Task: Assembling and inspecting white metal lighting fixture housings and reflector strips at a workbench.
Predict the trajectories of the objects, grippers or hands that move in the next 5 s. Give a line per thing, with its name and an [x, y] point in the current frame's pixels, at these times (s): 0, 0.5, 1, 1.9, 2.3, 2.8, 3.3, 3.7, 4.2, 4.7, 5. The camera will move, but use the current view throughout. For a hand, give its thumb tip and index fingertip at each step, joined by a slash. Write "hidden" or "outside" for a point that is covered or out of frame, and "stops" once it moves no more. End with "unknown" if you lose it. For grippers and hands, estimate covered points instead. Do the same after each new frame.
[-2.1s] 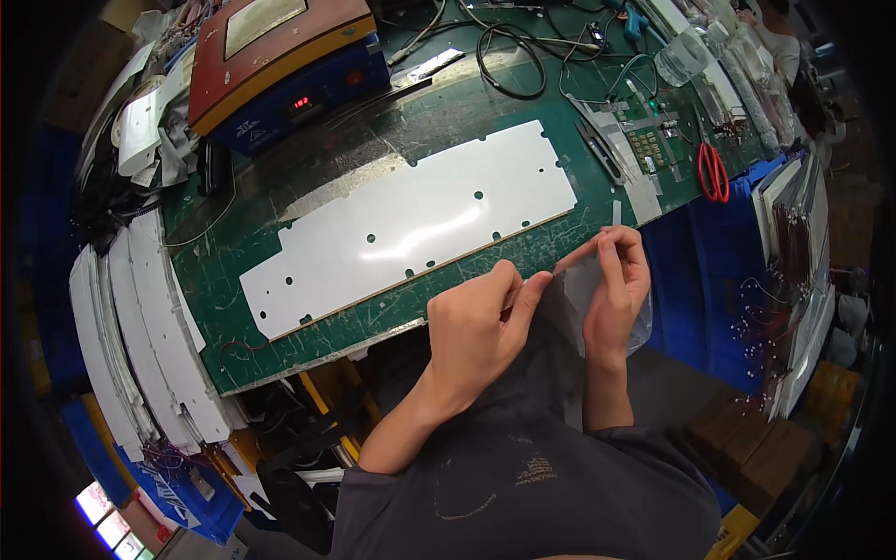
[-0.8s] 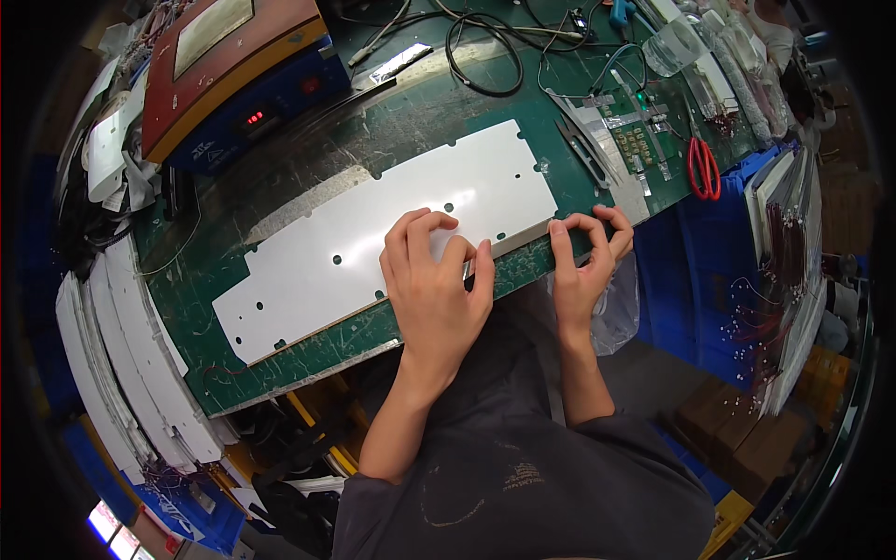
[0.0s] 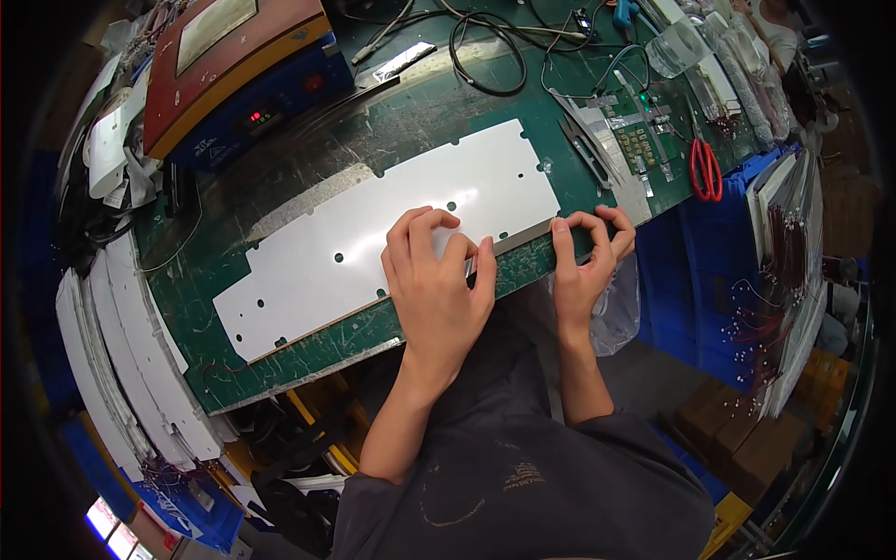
silver foil tape strip: [514, 241] [514, 241] [518, 237] [519, 233] [526, 228] [465, 286] [374, 333] [410, 305] [410, 302] [410, 295] [393, 311]
white tape backing strip: [441, 242] [442, 242] [444, 239] [449, 238] [451, 237] [445, 344] [283, 402] [251, 427] [268, 468] [263, 436] [264, 438]
right hand: [553, 225]/[561, 229] [552, 224]/[560, 229] [558, 223]/[564, 222] [549, 247]/[539, 222] [560, 237]/[554, 209] [547, 242]/[542, 216] [390, 318]/[372, 299] [295, 391]/[283, 388] [284, 387]/[281, 387] [284, 386]/[274, 382] [337, 423]/[302, 416]

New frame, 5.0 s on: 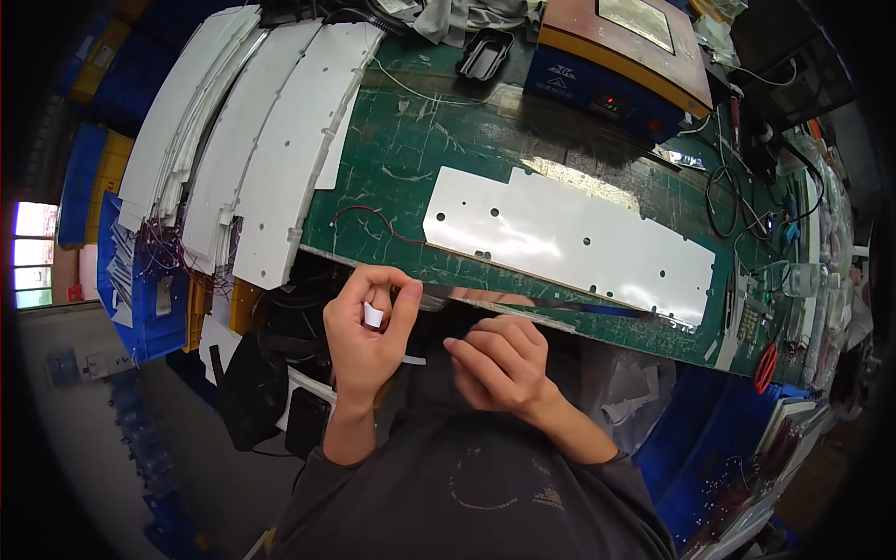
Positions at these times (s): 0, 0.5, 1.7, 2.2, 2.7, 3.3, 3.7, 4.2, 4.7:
white tape backing strip: [372, 316] [374, 331] [396, 278] [399, 277] [402, 273] [479, 380] [625, 394] [621, 391] hidden
left hand: [414, 289]/[408, 290] [419, 301]/[408, 299] [431, 252]/[420, 257] [428, 250]/[419, 254] [426, 246]/[416, 254] [520, 368]/[528, 357] [582, 456]/[615, 422] [557, 431]/[586, 415] [553, 426]/[576, 418]
right hand: [454, 355]/[449, 327] [449, 306]/[452, 247] [627, 319]/[641, 294] [626, 315]/[641, 291] unknown

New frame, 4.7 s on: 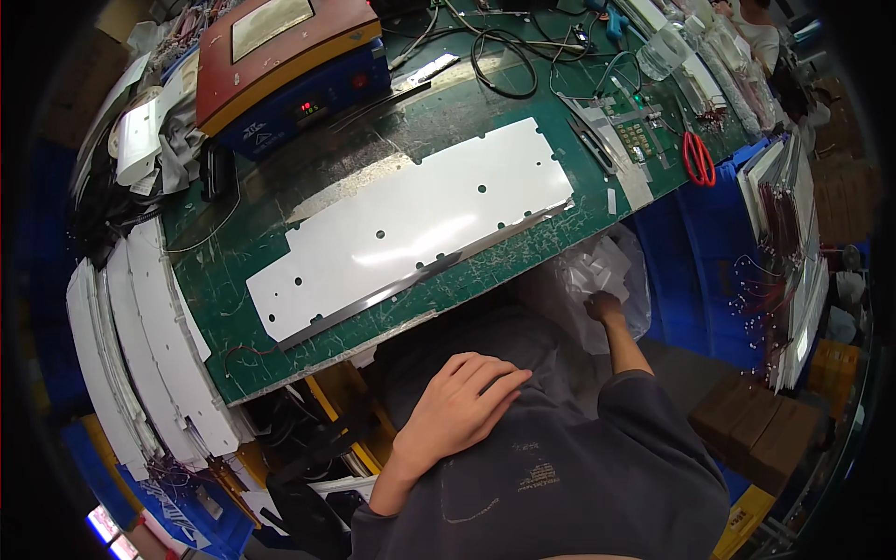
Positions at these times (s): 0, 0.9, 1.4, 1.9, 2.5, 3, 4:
white panel with holes: [414, 228] [414, 228] [414, 228] [414, 228] [414, 228] [413, 226] [416, 279]
left hand: [510, 392]/[523, 371] [521, 302]/[517, 259] [370, 338]/[350, 304] [304, 365]/[289, 340] [300, 354]/[294, 340] [274, 325]/[255, 302] [224, 384]/[202, 385]
right hand: [577, 281]/[579, 271] [595, 257]/[605, 229] [517, 258]/[507, 218] [436, 306]/[415, 273] [554, 222]/[543, 212] [581, 195]/[574, 171] [623, 156]/[630, 135]

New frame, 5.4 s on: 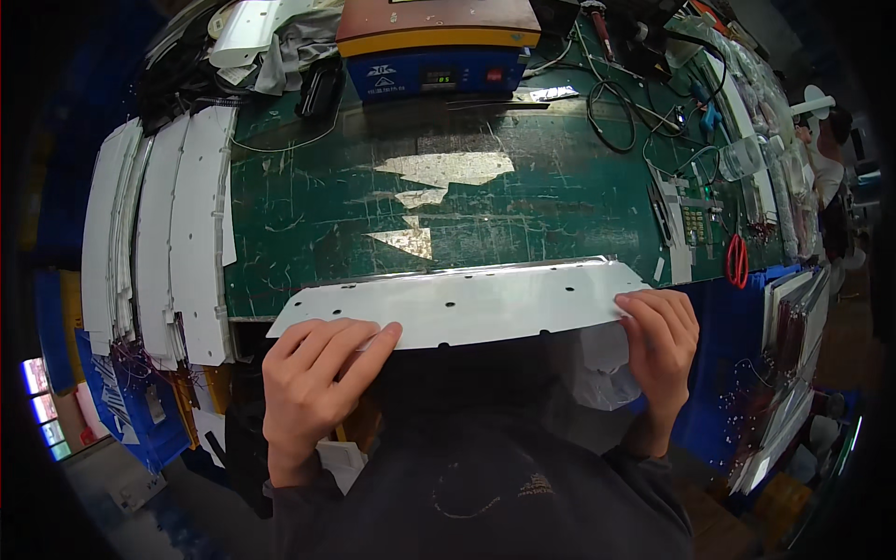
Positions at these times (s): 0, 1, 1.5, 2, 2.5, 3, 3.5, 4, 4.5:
white panel with holes: [469, 302] [463, 229] [458, 232] [462, 262] [443, 281] [465, 283] [468, 282] [466, 280] [478, 278]
silver foil tape strip: [469, 272] [463, 277] [453, 279] [461, 314] [443, 340] [458, 238] [464, 236] [468, 238] [478, 236]
left hand: [369, 349]/[395, 325] [439, 282]/[462, 235] [341, 328]/[332, 286] [322, 331]/[321, 316] [276, 351]/[282, 349] [346, 259]/[348, 227] [414, 299]/[408, 244] [326, 306]/[318, 261] [337, 295]/[332, 251]
right hand: [615, 315]/[612, 300] [531, 288]/[533, 251] [595, 287]/[591, 260] [603, 307]/[603, 290] [615, 290]/[616, 277] [593, 247]/[593, 217] [503, 284]/[508, 245] [535, 262]/[537, 229] [614, 251]/[622, 227]

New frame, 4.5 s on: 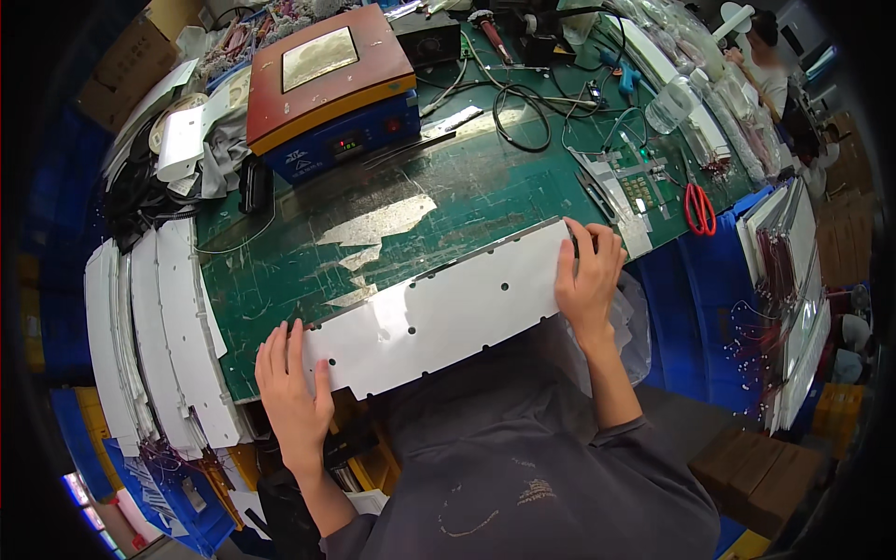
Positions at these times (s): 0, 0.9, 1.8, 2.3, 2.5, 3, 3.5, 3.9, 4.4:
white panel with holes: [440, 311] [667, 198] [801, 307] [790, 252] hidden hidden hidden hidden hidden
silver foil tape strip: [423, 274] [579, 187] [789, 292] hidden hidden hidden hidden hidden hidden
white panel with holes: [148, 336] [148, 336] [148, 336] [148, 336] [148, 336] [148, 336] [133, 333] [122, 292] [374, 275]
left hand: [318, 359]/[302, 322] [504, 365]/[502, 332] [426, 288]/[425, 256] [398, 317]/[389, 288] [288, 340]/[274, 320] [175, 378]/[157, 379] [146, 391]/[124, 391] [131, 415]/[109, 404] [284, 369]/[290, 337]
right hand: [564, 246]/[565, 220] [649, 350]/[685, 303] [790, 316]/[800, 316] [805, 301]/[815, 292] [776, 264]/[787, 244] [545, 240]/[537, 217] [531, 242]/[524, 216] [532, 247]/[526, 222] [599, 217]/[603, 195]

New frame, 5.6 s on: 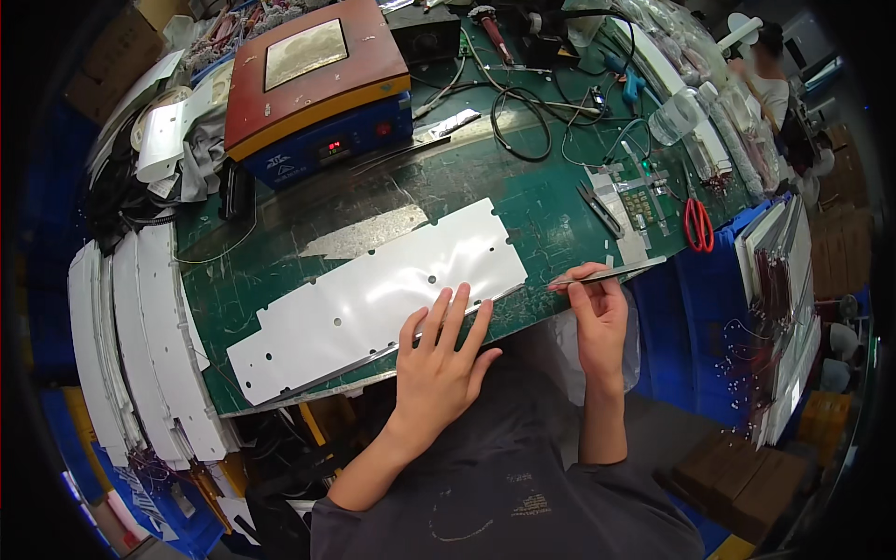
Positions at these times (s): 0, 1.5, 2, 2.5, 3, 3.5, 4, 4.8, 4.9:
white panel with holes: [381, 301] hidden [381, 302] [381, 303] [382, 302] [383, 302] [380, 302] [421, 316] [420, 317]
thin metal blade: [613, 272] [584, 267] [584, 262] [583, 262] [584, 263] [579, 206] [573, 230] stops
right hand: [577, 285]/[580, 259] [543, 279]/[551, 269] [543, 276]/[553, 267] [544, 275]/[552, 266] [545, 275]/[553, 265] [575, 255]/[576, 236] [530, 294]/[529, 280] [557, 331]/[562, 325] [529, 353]/[534, 348]

